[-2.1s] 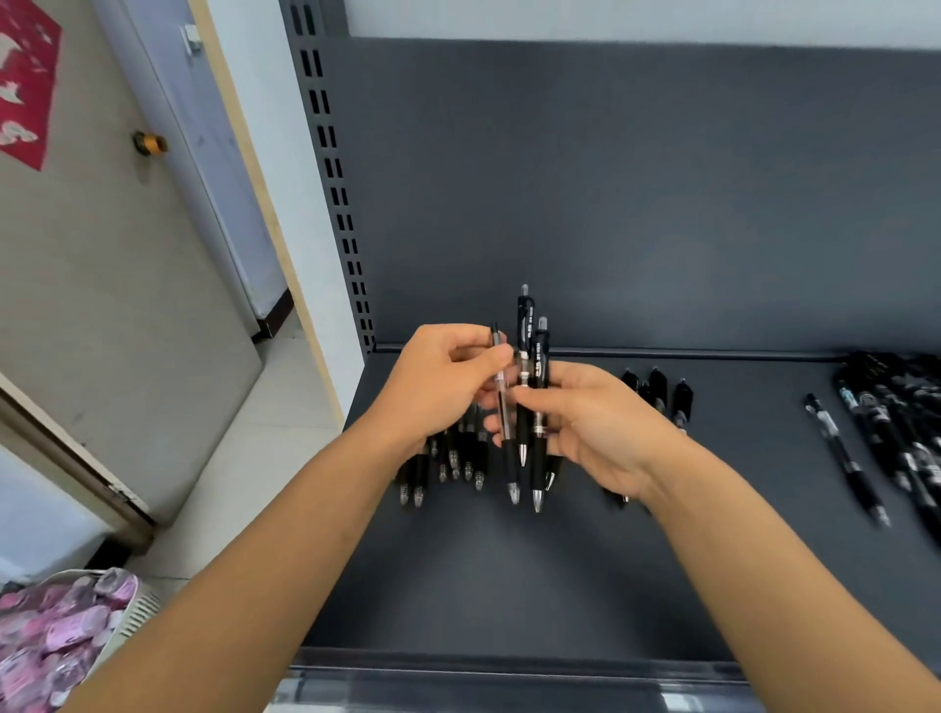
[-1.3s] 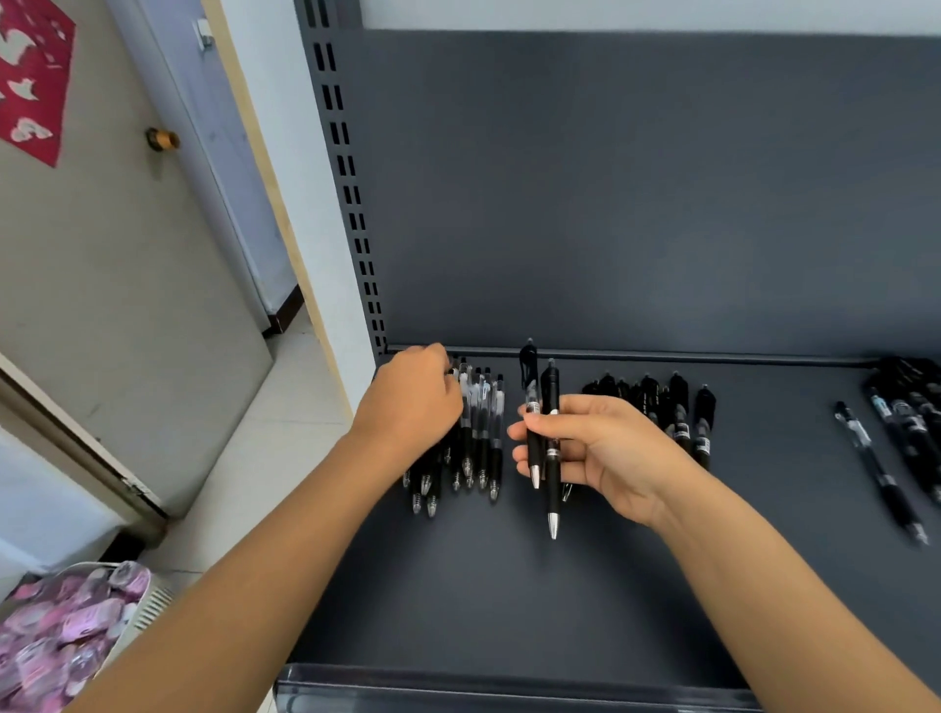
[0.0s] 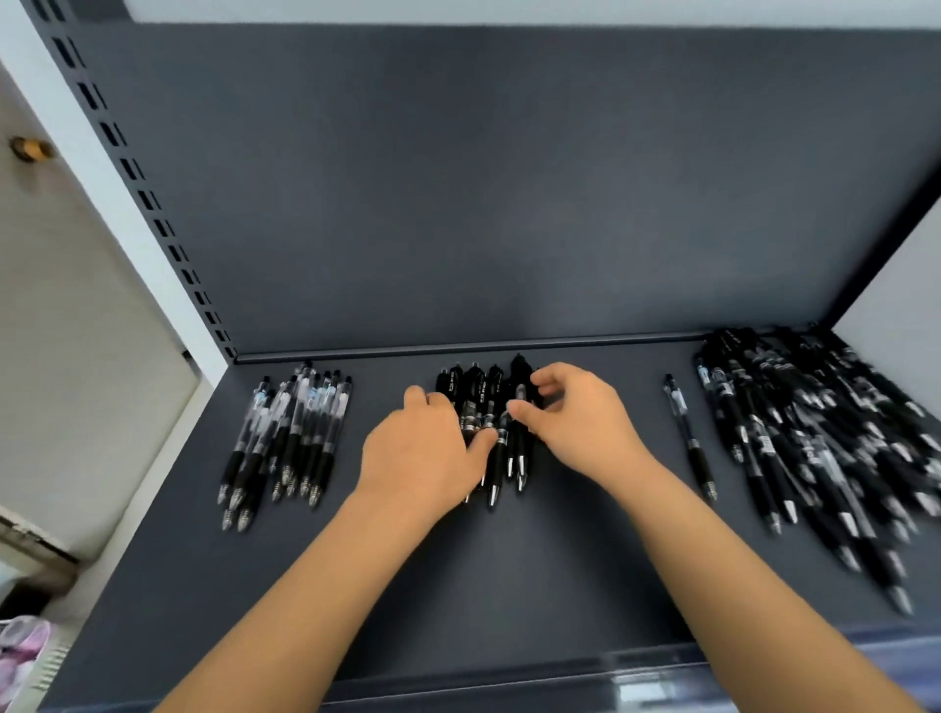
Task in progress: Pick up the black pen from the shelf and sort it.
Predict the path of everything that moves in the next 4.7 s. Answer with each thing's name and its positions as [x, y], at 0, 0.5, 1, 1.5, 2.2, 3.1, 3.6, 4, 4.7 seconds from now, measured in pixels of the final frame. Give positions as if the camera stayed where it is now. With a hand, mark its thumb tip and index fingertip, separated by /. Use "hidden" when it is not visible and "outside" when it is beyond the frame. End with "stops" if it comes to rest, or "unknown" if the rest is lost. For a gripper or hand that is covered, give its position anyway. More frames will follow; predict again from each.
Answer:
bunch of black pens: hidden hidden hidden hidden hidden [819, 326] [863, 342] [918, 361] [929, 383]
clear pen with black grip: hidden hidden hidden hidden hidden hidden [808, 407] [892, 394] [903, 421]
left hand: [491, 422]/[435, 409] [615, 408]/[540, 371] [855, 383]/[785, 358] [813, 410]/[798, 389] [732, 340]/[737, 356] [813, 379]/[767, 387] [807, 339]/[803, 360] [868, 302]/[853, 346] [816, 289]/[814, 320]
right hand: [509, 398]/[529, 372] [706, 439]/[714, 403] [938, 429]/[934, 413] [878, 403]/[881, 408] [754, 356]/[806, 365] [796, 338]/[825, 357] [822, 347]/[843, 377] [879, 318]/[847, 344] [892, 349]/[863, 362]

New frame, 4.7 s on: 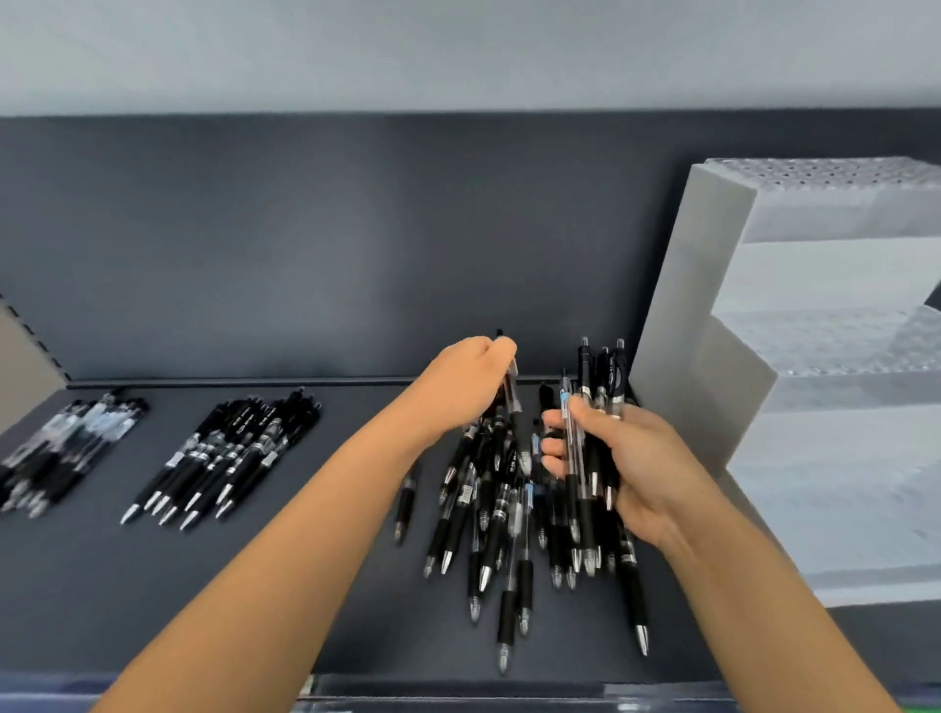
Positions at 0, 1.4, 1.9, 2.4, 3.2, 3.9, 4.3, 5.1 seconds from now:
bunch of black pens: [600, 434] [106, 426] [58, 431] [90, 426] [102, 407] outside outside [207, 707]
clear pen with black grip: [573, 470] [73, 475] [28, 483] [47, 477] [38, 465] hidden hidden hidden
clear pen with black grip and blue label: hidden [22, 464] outside outside outside outside outside outside
left hand: [504, 339]/[489, 367] [52, 411]/[30, 430] outside/[7, 402] outside [41, 420]/[72, 391] outside outside outside
right hand: [565, 399]/[550, 410] [74, 412]/[85, 418] [32, 413]/[43, 423] [62, 416]/[72, 419] [90, 395]/[79, 397] outside outside outside

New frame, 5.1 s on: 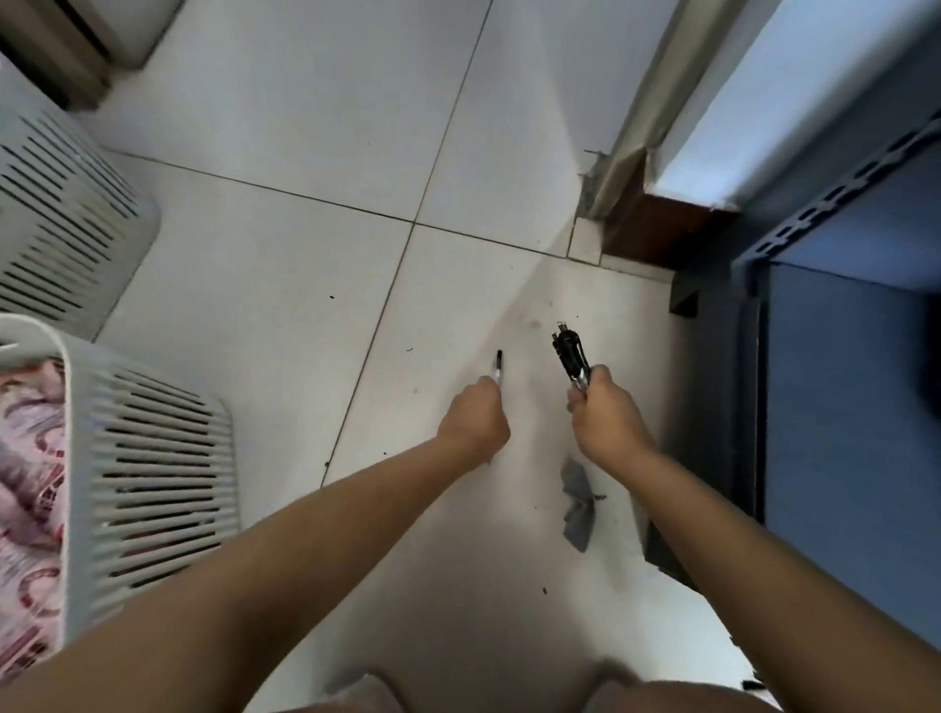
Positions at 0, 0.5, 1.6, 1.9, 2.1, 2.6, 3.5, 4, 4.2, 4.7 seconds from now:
right hand: [573, 387]/[579, 391] outside unknown

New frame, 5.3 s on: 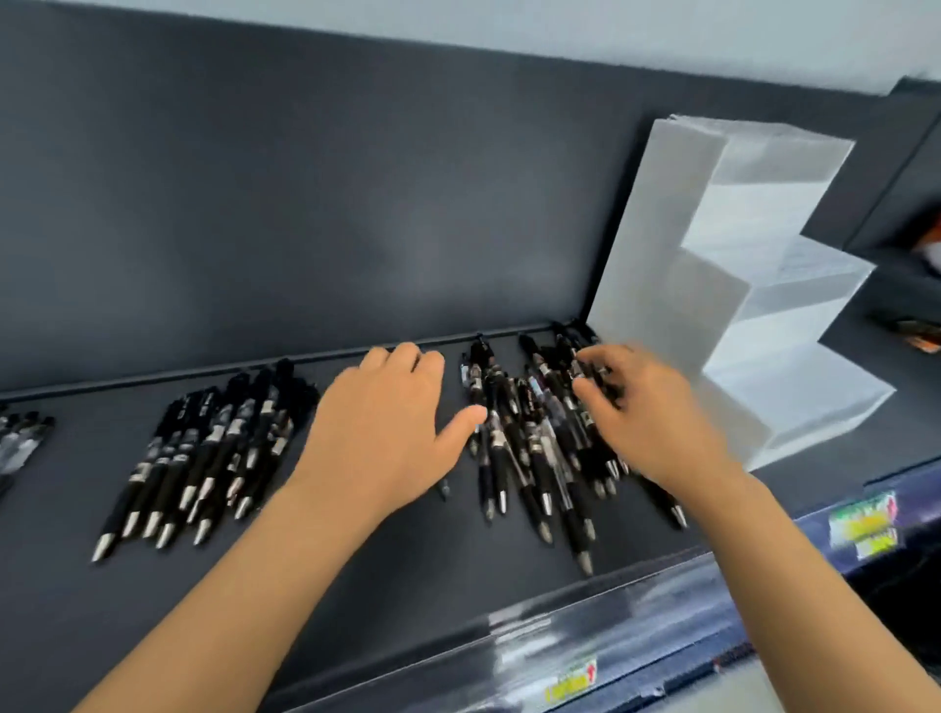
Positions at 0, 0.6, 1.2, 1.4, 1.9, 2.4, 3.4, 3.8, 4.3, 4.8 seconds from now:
clear pen with black grip and blue label: hidden hidden hidden hidden [618, 352] [604, 336] [302, 376] outside outside hidden
pair of black pens: hidden hidden hidden hidden [625, 288] [623, 318] [357, 385] outside outside outside
black pen with silver band: hidden hidden hidden hidden [650, 372] [647, 391] [414, 466] [40, 535] [16, 547] outside
left hand: [488, 401]/[439, 367] [619, 364]/[588, 357] [602, 364]/[597, 363] [586, 373]/[589, 365] [623, 328]/[604, 330] [626, 341]/[616, 345] [297, 391]/[337, 395] outside outside outside
right hand: [573, 380]/[574, 357] [606, 369]/[609, 364] [596, 351]/[607, 353] [584, 362]/[611, 363] [608, 295]/[622, 316] [608, 314]/[594, 331] [340, 379]/[319, 390] outside outside outside

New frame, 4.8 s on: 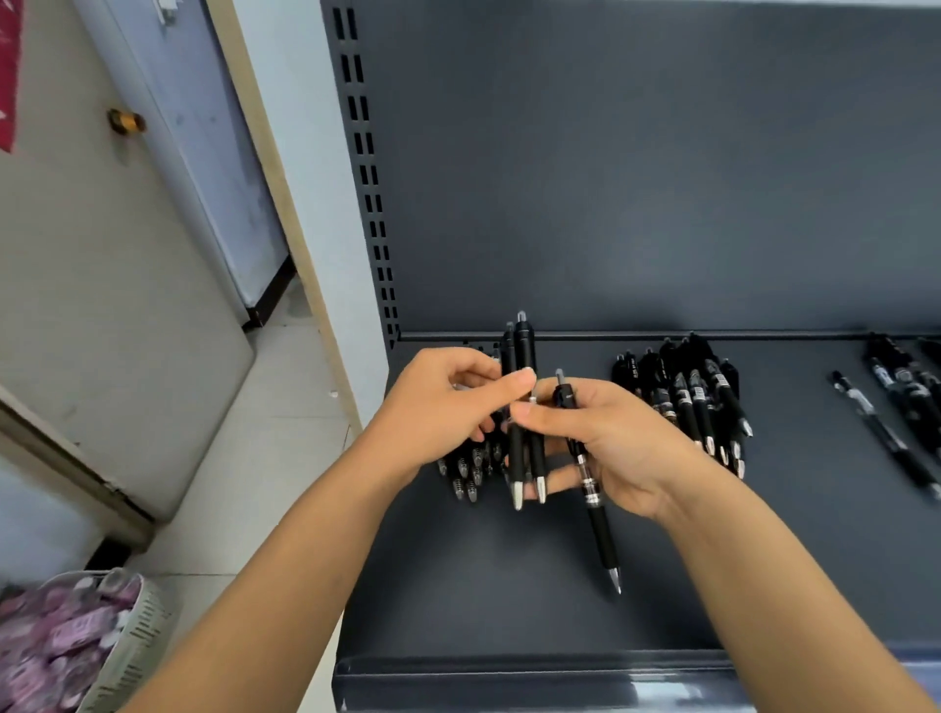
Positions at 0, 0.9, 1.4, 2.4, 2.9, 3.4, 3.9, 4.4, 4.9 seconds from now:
pair of black pens: [523, 410] [794, 378] [667, 351] hidden hidden hidden hidden hidden hidden
black pen with silver band: [587, 482] [843, 448] [836, 430] [749, 416] [770, 419] stops
left hand: [533, 368]/[518, 382] [718, 363]/[685, 365] [682, 326]/[663, 359] [768, 386]/[703, 358] outside outside outside outside outside
right hand: [509, 407]/[500, 411] [778, 381]/[768, 381] [795, 321]/[781, 357] [759, 390]/[748, 369] outside outside outside outside outside

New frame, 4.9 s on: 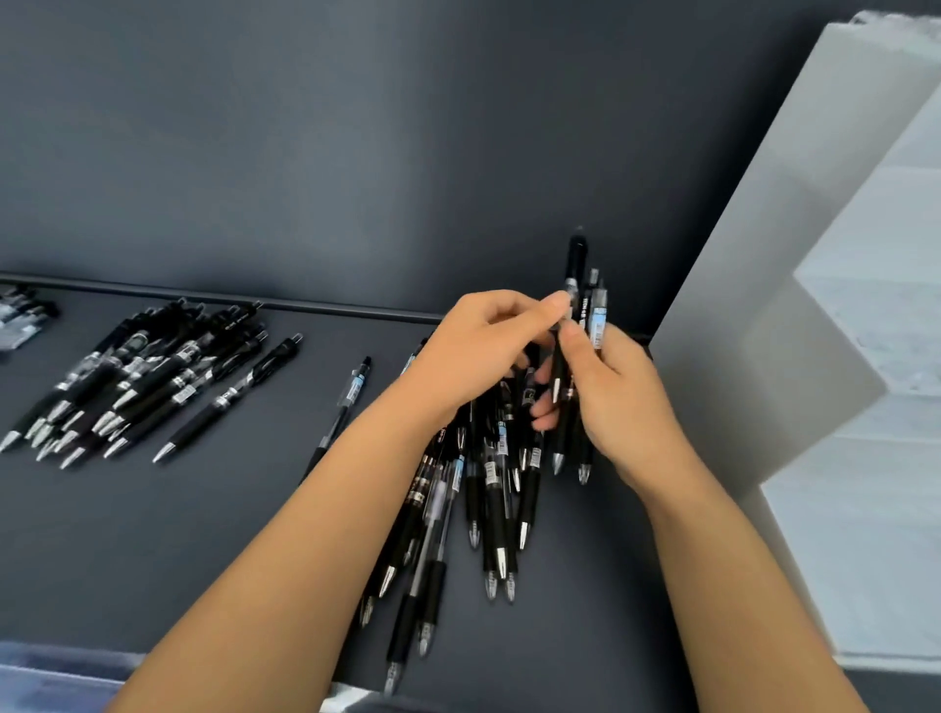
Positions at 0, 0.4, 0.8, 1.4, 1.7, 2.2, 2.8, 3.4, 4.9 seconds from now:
black pen with silver band: [569, 316] [417, 314] [91, 325] hidden hidden hidden hidden hidden hidden
black pen with silver band: [576, 368] [476, 408] [224, 414] [206, 402] hidden hidden hidden hidden hidden
clear pen with black grip and blue label: [593, 379] [500, 415] [213, 446] [231, 387] [120, 357] outside outside hidden hidden
left hand: [565, 292]/[559, 331] [425, 271]/[452, 300] [65, 316]/[95, 362] [143, 330]/[144, 317] [108, 305]/[130, 320] outside outside outside [448, 520]/[434, 413]
right hand: [565, 319]/[542, 348] [444, 339]/[408, 345] [184, 379]/[181, 382] [213, 363]/[233, 339] [110, 330]/[108, 305] outside outside outside [532, 474]/[575, 435]

